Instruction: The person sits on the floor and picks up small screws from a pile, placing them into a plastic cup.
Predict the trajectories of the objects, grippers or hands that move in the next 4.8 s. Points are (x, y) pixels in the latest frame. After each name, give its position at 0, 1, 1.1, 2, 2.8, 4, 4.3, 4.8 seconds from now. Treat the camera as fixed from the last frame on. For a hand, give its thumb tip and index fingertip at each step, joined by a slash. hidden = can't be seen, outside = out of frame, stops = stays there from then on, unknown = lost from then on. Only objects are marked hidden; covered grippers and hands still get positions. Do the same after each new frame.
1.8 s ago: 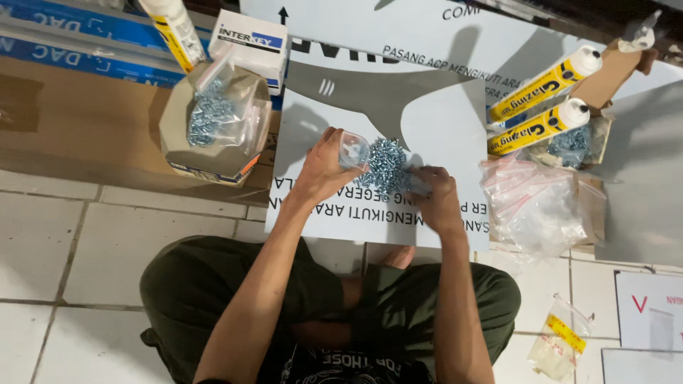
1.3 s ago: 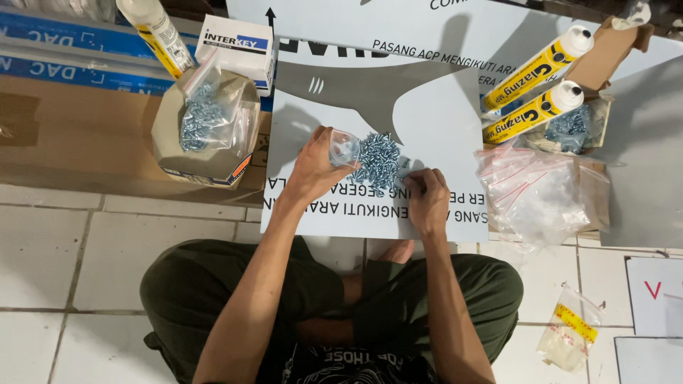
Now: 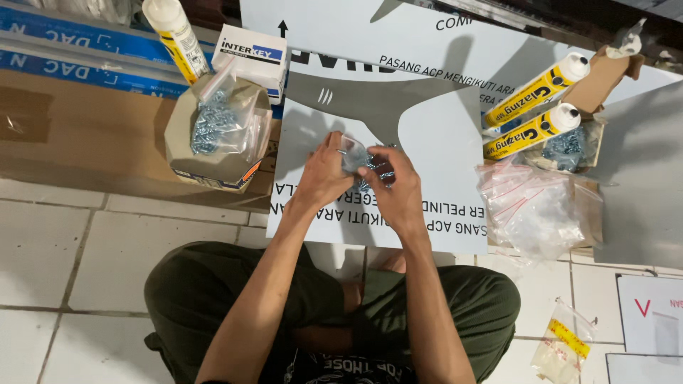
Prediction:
left hand: (357, 175)/(348, 146) (348, 168)/(353, 136) (346, 176)/(355, 137) (361, 176)/(349, 127) (335, 159)/(340, 149) (350, 151)/(348, 154) (356, 147)/(352, 151) (346, 146)/(352, 134)
right hand: (360, 166)/(369, 150) (360, 167)/(357, 169) (360, 166)/(356, 171) (413, 184)/(416, 179) (368, 159)/(367, 146) (357, 152)/(362, 156) (360, 148)/(365, 151) (361, 143)/(367, 148)

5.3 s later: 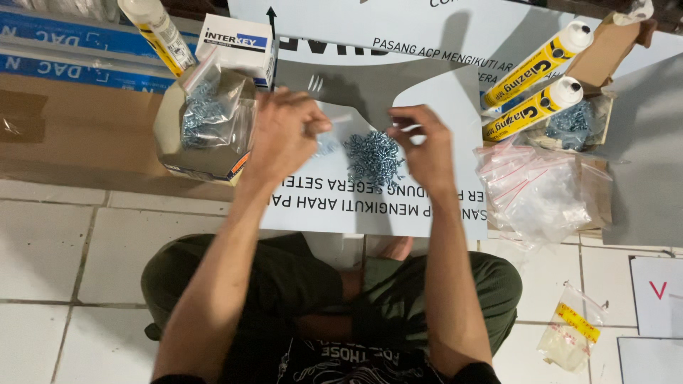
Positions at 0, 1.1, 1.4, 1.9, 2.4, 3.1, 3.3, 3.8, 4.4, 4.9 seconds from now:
small clear zip bag: (324, 141) (192, 141) (176, 138) stops
small clear zip bag: hidden hidden (552, 175) (497, 175) (407, 164) (402, 190) (399, 195) (396, 192) (397, 199) (383, 201)
left hand: (331, 121)/(321, 127) (204, 109)/(200, 84) (288, 119)/(287, 108) (486, 183)/(480, 173) (416, 158)/(406, 155) (401, 179)/(382, 190) (409, 183)/(388, 191) (403, 194)/(387, 195) (403, 220)/(396, 211) (376, 202)/(386, 184)
right hand: (386, 132)/(388, 113) (513, 189)/(520, 179) (557, 154)/(574, 150) (497, 162)/(507, 147) (397, 183)/(420, 151) (412, 197)/(408, 189) (390, 209)/(402, 197) (382, 218)/(403, 180) (401, 202)/(412, 192) (371, 207)/(383, 193)

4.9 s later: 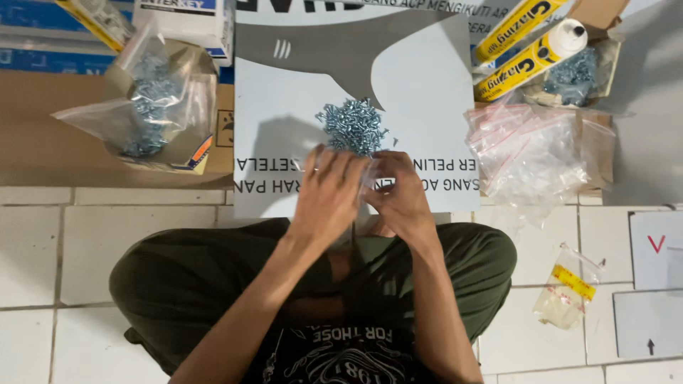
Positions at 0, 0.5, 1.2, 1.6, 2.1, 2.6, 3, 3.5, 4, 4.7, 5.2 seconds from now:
small clear zip bag: (365, 179) (306, 138) (316, 125) (327, 122) (334, 122) (311, 112) (312, 114) (322, 122) (318, 122) (325, 123) (323, 124)
left hand: (358, 180)/(367, 160) (314, 155)/(298, 121) (335, 141)/(315, 113) (342, 141)/(325, 108) (349, 140)/(332, 107) (327, 132)/(311, 90) (326, 132)/(312, 90) (333, 143)/(322, 97) (330, 141)/(318, 98) (334, 141)/(324, 101) (329, 145)/(324, 101)
right hand: (352, 187)/(365, 169) (377, 124)/(375, 119) (399, 114)/(398, 113) (399, 113)/(398, 110) (338, 104)/(340, 96) (407, 142)/(405, 132) (400, 142)/(402, 138) (372, 114)/(361, 100) (391, 138)/(388, 134) (338, 107)/(333, 103) (388, 154)/(389, 150)

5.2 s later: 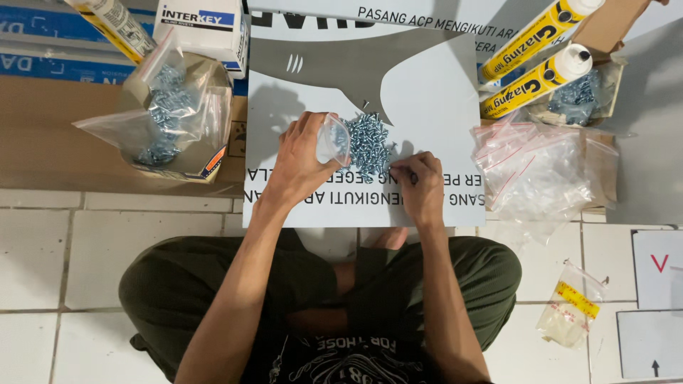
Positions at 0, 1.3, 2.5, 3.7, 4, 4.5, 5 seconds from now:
right hand: (394, 169)/(395, 165) (415, 148)/(427, 143) (388, 173)/(391, 170) (395, 131)/(390, 119) (386, 161)/(385, 148) (398, 155)/(396, 153) (419, 158)/(413, 151)

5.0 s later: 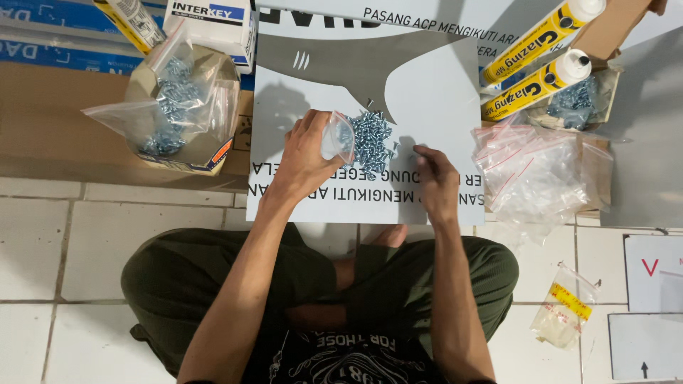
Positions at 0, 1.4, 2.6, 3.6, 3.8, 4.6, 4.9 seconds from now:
right hand: (422, 157)/(416, 150) (398, 156)/(399, 156) (370, 123)/(363, 115) (408, 152)/(405, 153) (416, 135)/(412, 135) (388, 136)/(384, 129) (400, 145)/(399, 145)

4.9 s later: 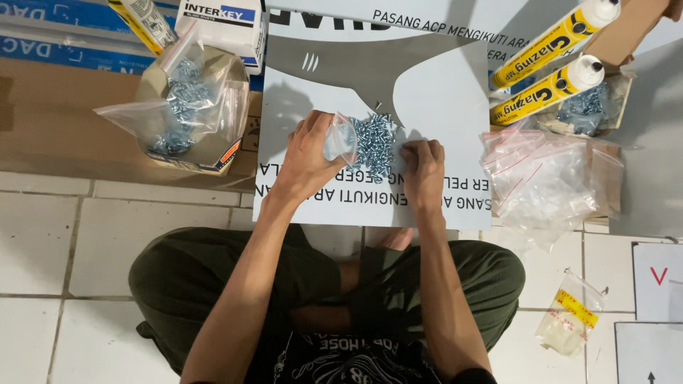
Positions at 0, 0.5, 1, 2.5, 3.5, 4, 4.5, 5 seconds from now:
left hand: (348, 157)/(338, 129) (347, 156)/(339, 129) (345, 157)/(337, 128) (350, 157)/(342, 128) (350, 158)/(343, 130) (350, 159)/(344, 131) (349, 159)/(347, 121) (362, 165)/(354, 124)
right hand: (408, 147)/(406, 148) (430, 139)/(419, 147) (359, 122)/(357, 135) (370, 128)/(376, 124) (400, 163)/(398, 161) (402, 171)/(404, 170) (410, 170)/(409, 168) (420, 155)/(416, 156)

